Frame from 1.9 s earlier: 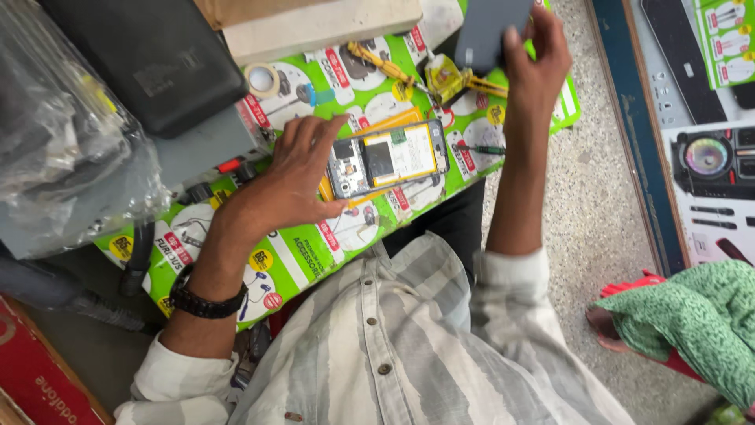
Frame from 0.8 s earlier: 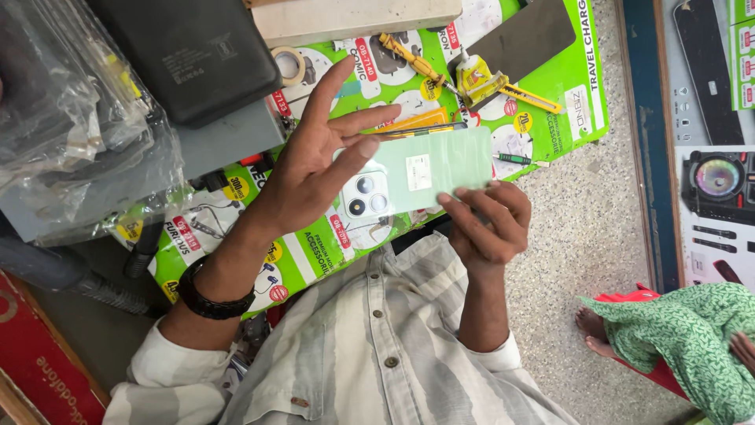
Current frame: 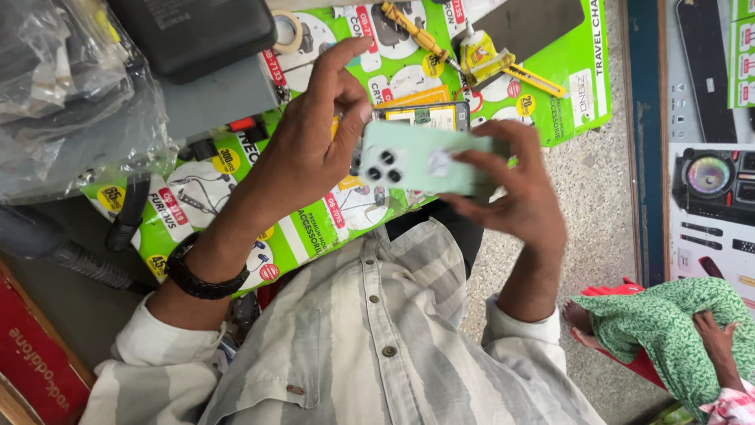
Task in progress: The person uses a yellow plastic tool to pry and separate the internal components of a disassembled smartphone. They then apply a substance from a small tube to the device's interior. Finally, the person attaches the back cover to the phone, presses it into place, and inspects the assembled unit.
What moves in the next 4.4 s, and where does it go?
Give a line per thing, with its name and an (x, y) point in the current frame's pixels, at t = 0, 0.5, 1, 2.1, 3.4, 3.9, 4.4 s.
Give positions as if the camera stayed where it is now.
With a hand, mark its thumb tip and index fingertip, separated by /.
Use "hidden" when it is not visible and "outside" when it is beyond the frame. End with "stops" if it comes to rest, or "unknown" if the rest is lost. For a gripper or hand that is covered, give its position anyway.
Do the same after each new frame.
mint green phone back cover: (427, 159) (424, 136) (414, 138) (413, 138) (410, 148) (405, 149) (401, 151)
smartphone body: (419, 117) (352, 147) (415, 138) (413, 140) (407, 140) (402, 142) (401, 143)
left hand: (369, 109)/(364, 44) (361, 206)/(362, 105) (360, 185)/(350, 89) (363, 188)/(353, 107) (366, 146)/(362, 109) (357, 148)/(343, 129) (355, 154)/(323, 136)
right hand: (452, 199)/(463, 155) (452, 178)/(444, 134) (439, 179)/(429, 136) (441, 178)/(423, 139) (417, 156)/(507, 101) (390, 152)/(476, 106) (413, 149)/(475, 124)

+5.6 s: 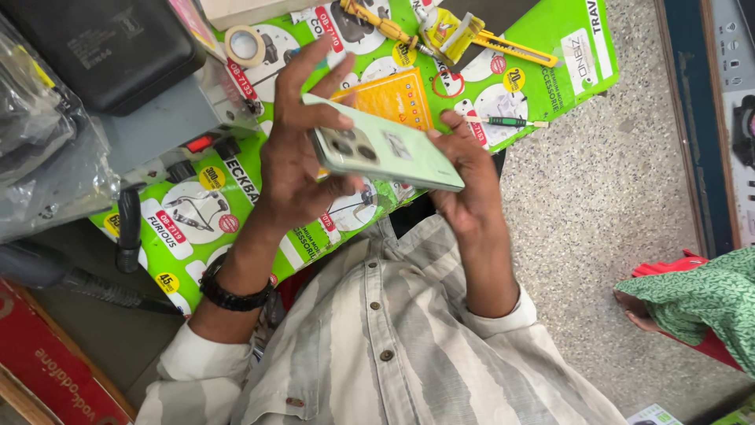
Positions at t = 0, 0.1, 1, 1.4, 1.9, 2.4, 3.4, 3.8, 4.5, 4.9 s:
mint green phone back cover: (385, 145) (376, 141) (364, 131) (346, 131) (357, 145) (333, 139) (352, 121) (338, 128) (355, 179) (366, 193)
smartphone body: (385, 153) (376, 149) (364, 131) (346, 137) (357, 145) (333, 142) (351, 149) (338, 131) (355, 179) (366, 193)
left hand: (357, 180)/(334, 116) (350, 149)/(330, 113) (344, 126)/(323, 103) (349, 156)/(327, 116) (357, 158)/(335, 114) (289, 103)/(322, 55) (350, 138)/(339, 53) (340, 132)/(333, 62) (335, 202)/(400, 126) (342, 211)/(412, 148)
right hand: (437, 138)/(443, 115) (425, 137)/(427, 116) (406, 166)/(398, 140) (421, 180)/(378, 145) (412, 193)/(371, 149) (361, 188)/(371, 151) (419, 152)/(416, 147) (393, 178)/(409, 138) (424, 140)/(424, 98) (413, 145)/(399, 129)

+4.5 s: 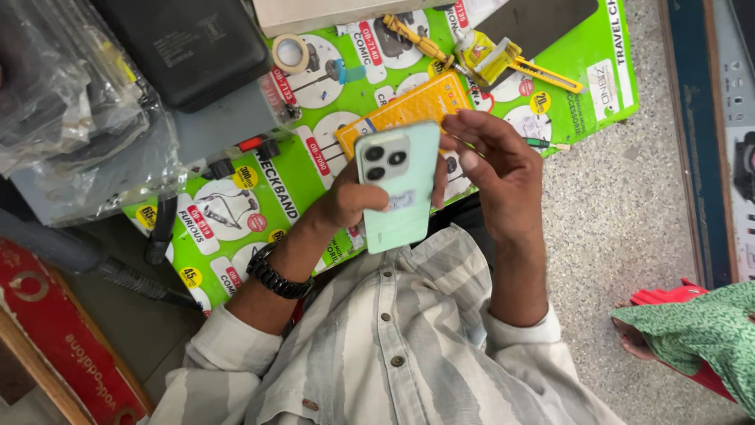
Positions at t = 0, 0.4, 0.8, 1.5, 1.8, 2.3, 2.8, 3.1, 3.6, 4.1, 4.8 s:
mint green phone back cover: (396, 187) (404, 201) (407, 203) (406, 214) (404, 211) (411, 210) (428, 184) (428, 179) (389, 133) (423, 160) (433, 168)
smartphone body: (396, 187) (404, 201) (407, 203) (406, 211) (404, 208) (411, 210) (426, 181) (428, 179) (389, 133) (423, 160) (434, 166)
left hand: (376, 207)/(444, 141) (382, 216)/(452, 161) (395, 209)/(453, 165) (406, 213)/(441, 192) (409, 209)/(440, 204) (414, 212)/(454, 189) (428, 194)/(447, 182) (427, 189)/(446, 177) (394, 144)/(417, 96) (417, 176)/(434, 161) (426, 180)/(444, 164)
right hand: (463, 155)/(466, 116) (453, 159)/(440, 143) (454, 152)/(448, 141) (418, 170)/(412, 156) (420, 162)/(413, 151) (426, 168)/(426, 152) (453, 155)/(460, 125) (436, 159)/(454, 115) (439, 187)/(440, 166) (461, 176)/(486, 136) (485, 141)/(488, 143)

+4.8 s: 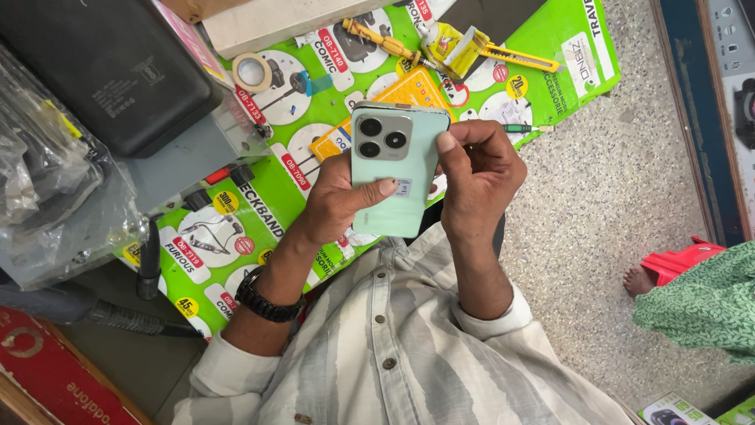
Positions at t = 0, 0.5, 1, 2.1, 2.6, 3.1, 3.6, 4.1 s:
mint green phone back cover: (396, 171) (394, 172) (402, 175) (399, 185) (391, 163) (342, 132) (338, 126) (331, 124)
smartphone body: (396, 169) (394, 169) (402, 175) (399, 183) (389, 163) (342, 132) (338, 126) (331, 124)
left hand: (390, 185)/(407, 165) (380, 172)/(406, 147) (377, 161)/(404, 144) (396, 178)/(402, 142) (385, 192)/(393, 125) (348, 167)/(366, 124) (347, 170)/(366, 125) (357, 172)/(364, 126)
right hand: (445, 136)/(450, 137) (429, 138)/(436, 113) (434, 147)/(441, 116) (408, 145)/(423, 126) (402, 99)/(406, 94) (356, 232)/(367, 215) (367, 218)/(348, 213) (381, 24)/(370, 3)

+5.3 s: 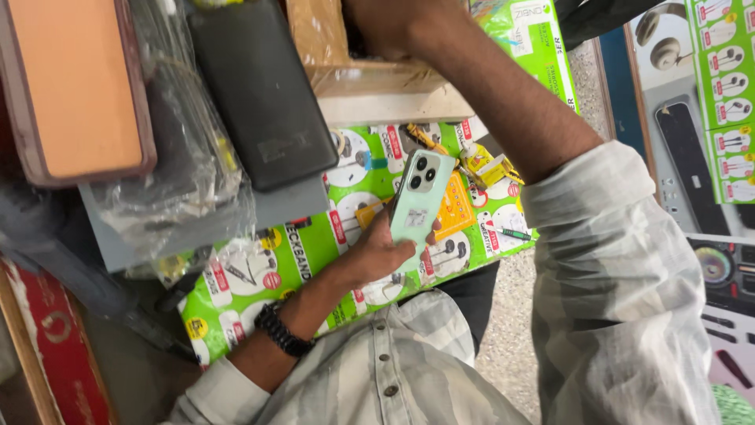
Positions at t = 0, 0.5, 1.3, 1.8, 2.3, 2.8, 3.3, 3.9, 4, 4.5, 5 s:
mint green phone back cover: (419, 207) (420, 205) (402, 189) (412, 200) (423, 209) (427, 214) (419, 228) (453, 239) (441, 218) (438, 196) (454, 227)
smartphone body: (419, 207) (420, 205) (402, 189) (412, 200) (423, 209) (427, 214) (419, 228) (453, 239) (441, 218) (438, 196) (454, 227)
red rubber band: hidden hidden hidden (450, 188) (455, 236) (501, 261) (470, 265) (471, 264) (471, 264) (449, 187) (471, 229)
left hand: (411, 244)/(428, 207) (412, 245)/(430, 207) (411, 231)/(425, 200) (422, 241)/(445, 204) (431, 254)/(456, 211) (447, 253)/(455, 208) (444, 255)/(442, 198) (440, 237)/(481, 214) (429, 225)/(466, 190) (443, 222)/(440, 162) (445, 235)/(472, 207)
right hand: (390, 43)/(371, 31) (378, 11)/(376, 5) (457, 147)/(457, 144) (461, 193)/(460, 191) (484, 223)/(452, 218) (521, 236)/(518, 203) (452, 264)/(457, 252) (468, 275)/(476, 262) (464, 292)/(476, 277) (530, 317)/(481, 323) (485, 256)/(502, 193)

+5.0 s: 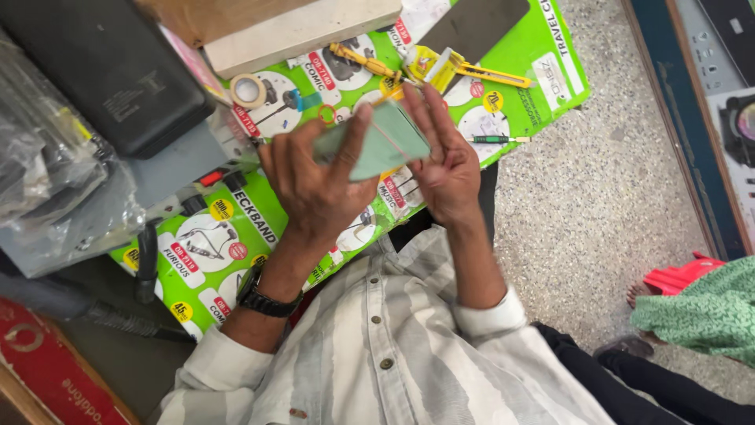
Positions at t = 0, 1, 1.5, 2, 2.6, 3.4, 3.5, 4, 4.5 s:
mint green phone back cover: (372, 142) (388, 154) (385, 154) hidden hidden hidden hidden hidden hidden
smartphone body: (372, 142) (388, 154) (385, 154) (313, 135) (343, 167) (364, 192) (355, 187) (361, 187) (334, 157)
flat yellow-orange box: (389, 100) (389, 100) (389, 100) (409, 163) (369, 102) stops
red rubber band: (393, 138) (411, 145) (406, 145) (301, 91) (335, 121) (361, 144) (354, 138) (363, 158) (322, 114)
red rubber band: (327, 114) (327, 114) (327, 114) hidden hidden (320, 109) (311, 120) (399, 104) (388, 122)
left hand: (375, 155)/(366, 109) (389, 175)/(397, 116) (398, 170)/(392, 111) (311, 135)/(348, 104) (348, 188)/(387, 145) (324, 207)/(415, 171) (303, 190)/(407, 169) (379, 238)/(397, 154) (355, 179)/(366, 121)
right hand: (414, 166)/(428, 84) (431, 138)/(430, 134) (427, 151)/(427, 141) (398, 95)/(398, 83) (397, 80)/(397, 70) (331, 141)/(323, 114) (327, 113)/(311, 110) (418, 104)/(404, 110) (406, 129)/(396, 135)

